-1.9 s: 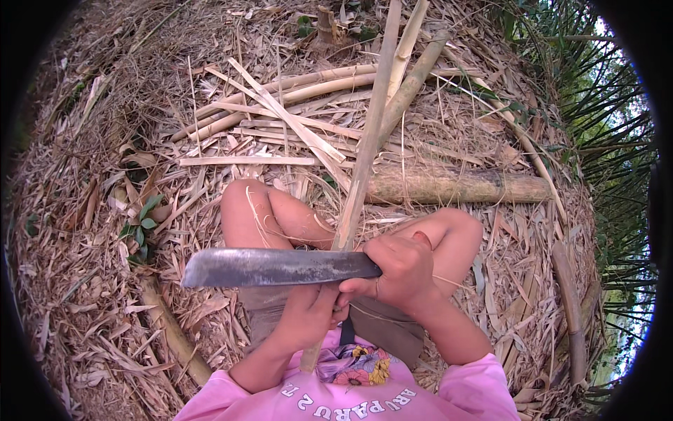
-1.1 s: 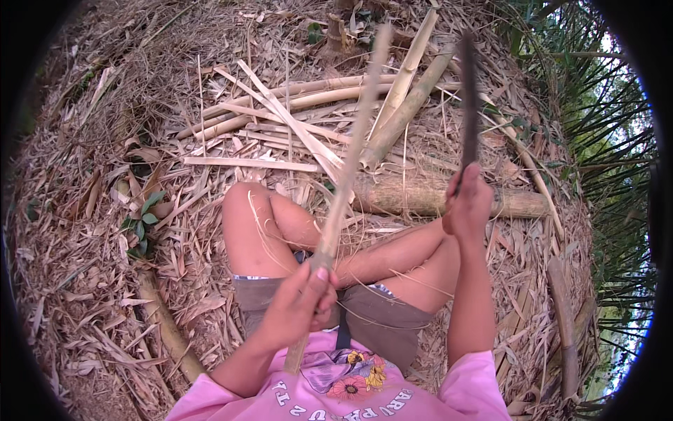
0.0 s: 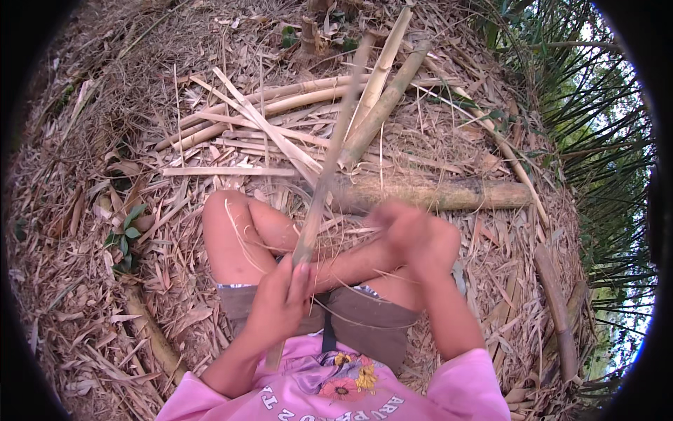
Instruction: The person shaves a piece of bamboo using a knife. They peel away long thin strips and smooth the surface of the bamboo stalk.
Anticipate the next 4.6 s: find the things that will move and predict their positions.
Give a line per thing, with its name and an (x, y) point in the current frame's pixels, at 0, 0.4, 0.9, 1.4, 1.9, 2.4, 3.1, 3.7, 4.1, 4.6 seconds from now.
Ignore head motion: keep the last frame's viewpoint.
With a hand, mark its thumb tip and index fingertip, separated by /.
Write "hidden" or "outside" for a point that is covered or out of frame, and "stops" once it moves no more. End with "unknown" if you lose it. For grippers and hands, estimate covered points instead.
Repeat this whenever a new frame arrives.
machete with dark blade: (342, 208) (387, 188) (289, 251) (400, 166) (363, 207) (300, 271) (305, 260) (343, 215) (306, 262) (450, 137)
long flat bamboo strip with a node: (321, 195) (318, 181) (338, 191) (325, 196) (331, 177) (348, 201) (342, 199) (345, 178) (351, 191) (335, 187)
left hand: (306, 265)/(312, 275) (296, 248)/(316, 255) (319, 274)/(320, 265) (301, 308)/(307, 303) (305, 256)/(324, 256) (321, 281)/(327, 296) (322, 279)/(326, 291) (309, 257)/(326, 263) (326, 274)/(326, 282) (302, 292)/(313, 294)
right hand: (378, 210)/(396, 211) (384, 209)/(390, 225) (317, 273)/(354, 263) (402, 186)/(412, 201) (368, 251)/(366, 256) (326, 289)/(361, 276) (335, 270)/(368, 252) (368, 246)/(378, 248) (335, 282)/(370, 264) (450, 172)/(437, 203)

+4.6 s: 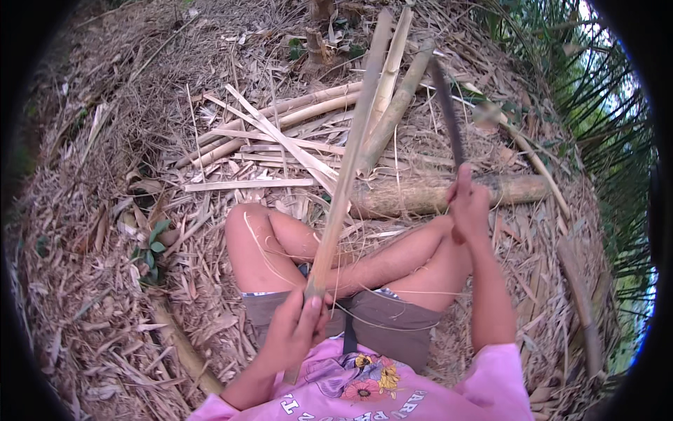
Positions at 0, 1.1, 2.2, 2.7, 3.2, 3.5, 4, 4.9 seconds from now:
machete with dark blade: (453, 132) (457, 160) (482, 144) (326, 260) (324, 249) (322, 258) (494, 151) (385, 239)
long flat bamboo strip with a node: (342, 195) (339, 201) (363, 213) (375, 201) (359, 194) (355, 209) (308, 203) (326, 216)
left hand: (317, 298)/(328, 299) (321, 283)/(333, 285) (304, 318)/(308, 328) (350, 283)/(356, 287) (333, 291)/(334, 300) (327, 297)/(324, 306) (275, 313)/(282, 318) (310, 263)/(319, 253)
right hand: (457, 168)/(448, 200) (465, 185)/(460, 206) (478, 169)/(476, 192) (356, 278)/(396, 267) (356, 260)/(392, 253) (350, 267)/(387, 247) (492, 169)/(483, 197) (398, 254)/(428, 254)

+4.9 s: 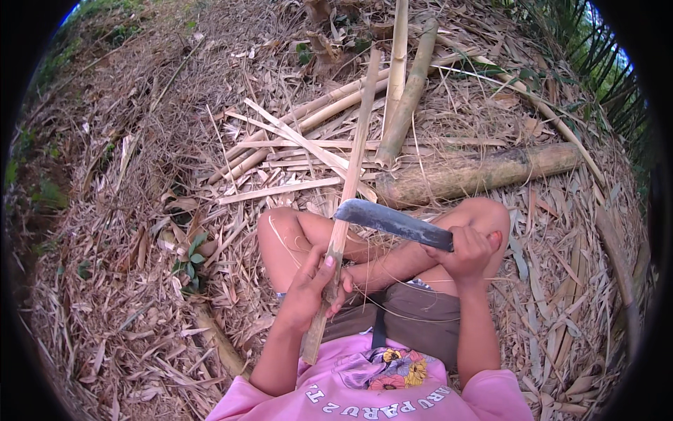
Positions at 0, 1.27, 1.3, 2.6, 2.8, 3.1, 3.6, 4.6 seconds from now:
machete with dark blade: (410, 228) (351, 206) (351, 206) (291, 224) (287, 221) (315, 210) (300, 221) (311, 222)
long flat bamboo strip with a node: (345, 210) (342, 228) (342, 228) (287, 224) (286, 224) (288, 230) (288, 230) (294, 231)
left hand: (333, 258)/(342, 248) (324, 270)/(340, 270) (319, 275)/(336, 275) (167, 306)/(205, 301) (172, 300)/(209, 297) (178, 308)/(215, 304) (185, 313)/(230, 310) (198, 312)/(250, 315)
right hand: (425, 242)/(456, 240) (337, 233)/(344, 246) (335, 235)/(343, 247) (318, 259)/(317, 272) (319, 257)/(320, 268) (337, 258)/(332, 275) (330, 261)/(331, 275) (341, 269)/(336, 280)

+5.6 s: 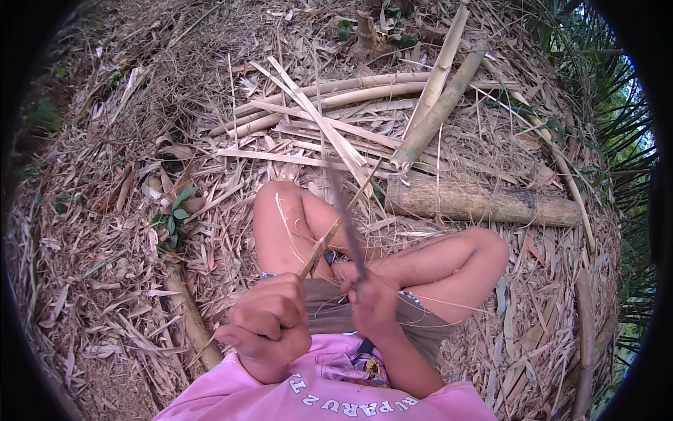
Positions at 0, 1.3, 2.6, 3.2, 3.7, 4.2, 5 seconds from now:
machete with dark blade: (349, 232) (332, 218) (341, 235) (315, 221) (349, 217) (343, 220) (325, 213)
long flat bamboo strip with a node: (331, 232) (314, 209) stops
left hand: (214, 333)/(275, 334) (198, 251)/(243, 267) (212, 254)/(256, 270) (213, 249)/(250, 267) (201, 243)/(241, 261) (192, 262)/(233, 266) (224, 247)/(250, 250)
right hand: (365, 276)/(346, 290) (347, 258)/(338, 271) (349, 257)/(345, 271) (342, 257)/(344, 264) (356, 238)/(358, 255) (348, 259)/(336, 267) (345, 251)/(342, 267)

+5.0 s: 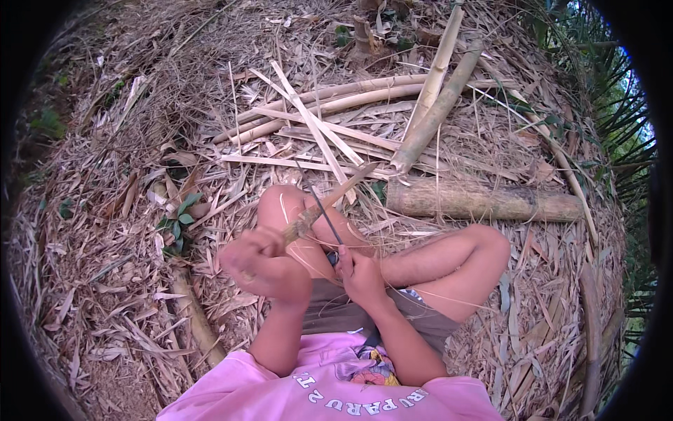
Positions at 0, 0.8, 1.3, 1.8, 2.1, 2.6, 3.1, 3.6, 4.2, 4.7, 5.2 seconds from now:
machete with dark blade: (326, 218) (376, 210) (340, 217) (373, 209) (354, 216) (339, 215) (382, 228) (350, 195) (448, 136) (435, 151) (331, 259)
long flat bamboo strip with a node: (313, 213) (315, 211) (321, 205) (326, 206) (333, 207) (328, 205) (319, 206) (297, 224) (354, 195) (394, 200) (404, 190)
left hand: (228, 249)/(253, 253) (224, 259)/(253, 259) (229, 242)/(258, 248) (230, 237)/(258, 242) (234, 245)/(262, 251) (234, 249)/(263, 249) (228, 251)/(257, 254) (143, 315)/(182, 317) (153, 284)/(165, 258) (336, 277)/(346, 287) (356, 274)/(369, 288)
right hand: (346, 254)/(344, 270) (381, 246)/(360, 264) (349, 249)/(347, 268) (378, 252)/(361, 265) (360, 262)/(354, 272) (354, 250)/(353, 264) (372, 258)/(358, 270) (341, 228)/(330, 239) (387, 183)/(383, 201) (397, 214)/(393, 218) (364, 287)/(400, 269)

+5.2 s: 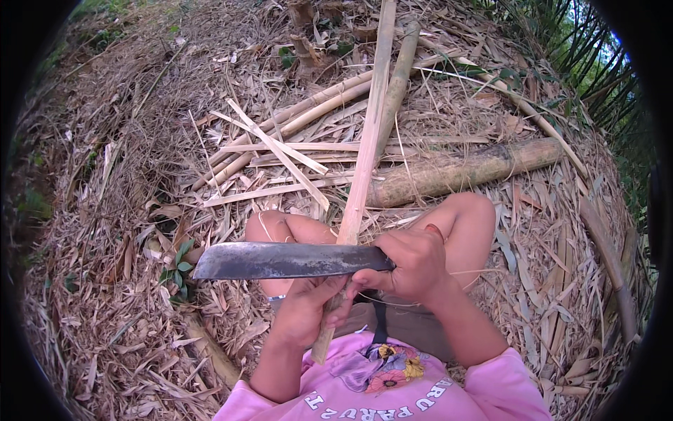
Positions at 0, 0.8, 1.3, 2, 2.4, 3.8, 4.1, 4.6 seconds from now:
machete with dark blade: (313, 260) (342, 263) (385, 197) (326, 277) (405, 197) (400, 148) (427, 119) (342, 172)
long flat bamboo strip with a node: (362, 179) (356, 188) (360, 181) (356, 188) (344, 178) (380, 196) (369, 185) (367, 172)
left hand: (339, 268)/(355, 278) (351, 277)/(356, 282) (342, 259)/(358, 265) (345, 278)/(355, 289) (336, 257)/(354, 255) (357, 289)/(361, 300) (339, 300)/(336, 312) (325, 290)/(338, 295)
right hand: (350, 278)/(383, 254) (373, 265)/(409, 236) (418, 223)/(442, 220) (354, 273)/(397, 250) (421, 228)/(422, 224) (421, 174)/(440, 185) (431, 147)/(448, 165) (346, 223)/(348, 225)

